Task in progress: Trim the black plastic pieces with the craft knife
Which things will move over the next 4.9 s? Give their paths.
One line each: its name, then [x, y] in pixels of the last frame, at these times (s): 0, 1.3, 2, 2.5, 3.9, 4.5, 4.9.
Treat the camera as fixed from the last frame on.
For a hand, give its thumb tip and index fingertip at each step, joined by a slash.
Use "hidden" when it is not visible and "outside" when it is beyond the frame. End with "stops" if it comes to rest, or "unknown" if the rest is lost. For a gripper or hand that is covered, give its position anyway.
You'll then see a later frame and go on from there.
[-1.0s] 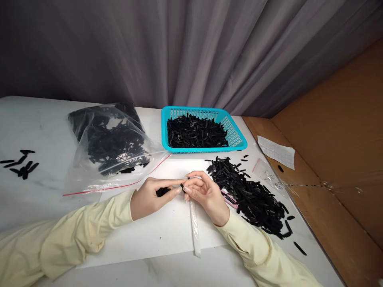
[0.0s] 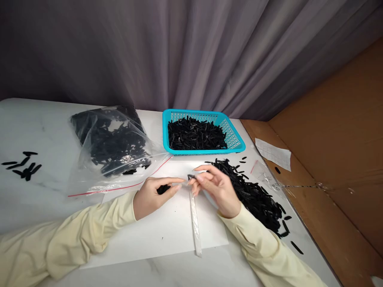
left hand: [179, 186]/[184, 183] [179, 189]/[185, 178] [176, 184]/[182, 186] [176, 184]/[183, 183] [173, 190]/[180, 172] [179, 190]/[185, 177] [178, 187]/[181, 183]
right hand: [198, 176]/[197, 171] [189, 182]/[189, 184] [188, 186]/[187, 184] [188, 189]/[189, 184] [173, 184]/[168, 183] [188, 179]/[188, 182] [187, 183]/[188, 188]

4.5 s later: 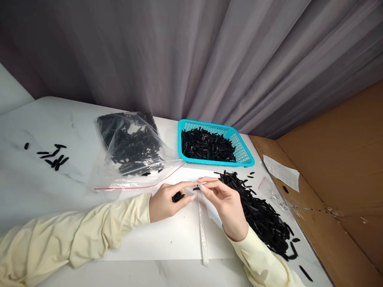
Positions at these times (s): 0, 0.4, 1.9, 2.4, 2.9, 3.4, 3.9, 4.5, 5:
right hand: [202, 187]/[202, 189] [200, 190]/[200, 196] [205, 189]/[209, 197] [203, 191]/[202, 190] [203, 193]/[201, 191] [203, 192]/[201, 191] [203, 192]/[202, 192] [201, 197]/[203, 191] [199, 196]/[202, 191]

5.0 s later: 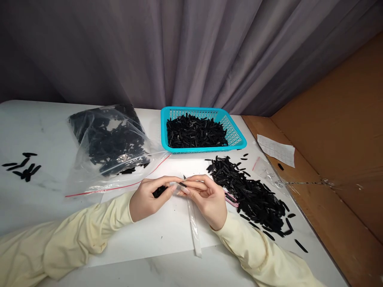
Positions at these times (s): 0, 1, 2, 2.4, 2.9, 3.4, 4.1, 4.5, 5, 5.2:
black plastic piece: [182, 184] [182, 184] [179, 185] [182, 185] [180, 188] [201, 142] hidden hidden hidden hidden
black plastic piece: hidden hidden hidden hidden hidden hidden hidden hidden [172, 194] [179, 190]
left hand: [174, 186]/[183, 181] [176, 186]/[185, 179] [178, 189]/[186, 180] [176, 188]/[186, 181] [178, 190]/[188, 183] [174, 183]/[181, 167] [175, 195]/[181, 166] [182, 197]/[184, 168] [183, 199]/[185, 170] [182, 193]/[185, 189]
right hand: [184, 188]/[189, 181] [185, 190]/[186, 181] [188, 191]/[189, 183] [190, 187]/[194, 183] [188, 188]/[193, 183] [203, 146]/[208, 140] [170, 197]/[170, 195] [169, 191]/[177, 193] [173, 196]/[181, 191] [184, 190]/[185, 190]

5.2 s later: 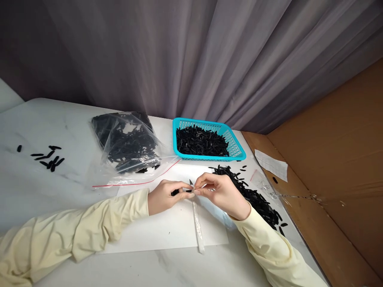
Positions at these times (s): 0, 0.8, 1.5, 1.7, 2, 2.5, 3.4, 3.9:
white craft knife: [197, 218] [199, 218] [243, 193] [254, 173] [238, 171] [230, 172] stops
right hand: [194, 191]/[195, 190] [204, 202]/[200, 204] [210, 195]/[208, 198] [216, 177]/[212, 178] [210, 175]/[209, 178] [207, 178]/[218, 183] [205, 178]/[211, 182] [205, 178]/[211, 181]

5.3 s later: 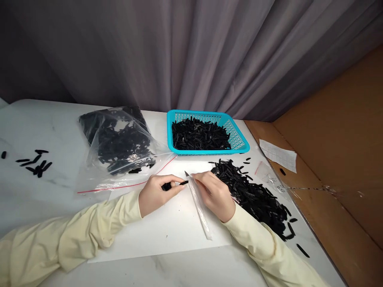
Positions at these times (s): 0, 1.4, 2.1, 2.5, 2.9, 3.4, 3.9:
black plastic piece: [184, 183] [189, 186] [189, 186] [188, 186] [189, 186] [188, 186] [206, 156]
left hand: [183, 185]/[185, 185] [184, 189]/[190, 186] [185, 190]/[192, 184] [183, 189]/[190, 182] [184, 189]/[189, 182] [182, 189]/[189, 181] [182, 187]/[189, 178]
right hand: [197, 182]/[189, 180] [196, 185]/[195, 197] [195, 186]/[193, 194] [195, 186]/[191, 192] [195, 186]/[193, 193] [194, 187]/[191, 191] [209, 160]/[206, 161]

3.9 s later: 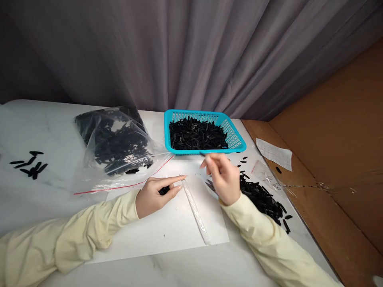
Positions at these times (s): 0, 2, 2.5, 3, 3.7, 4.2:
left hand: [179, 186]/[186, 177] [182, 195]/[187, 191] [179, 182]/[185, 184] [182, 178]/[190, 185] [183, 180]/[192, 181] [185, 186]/[194, 178]

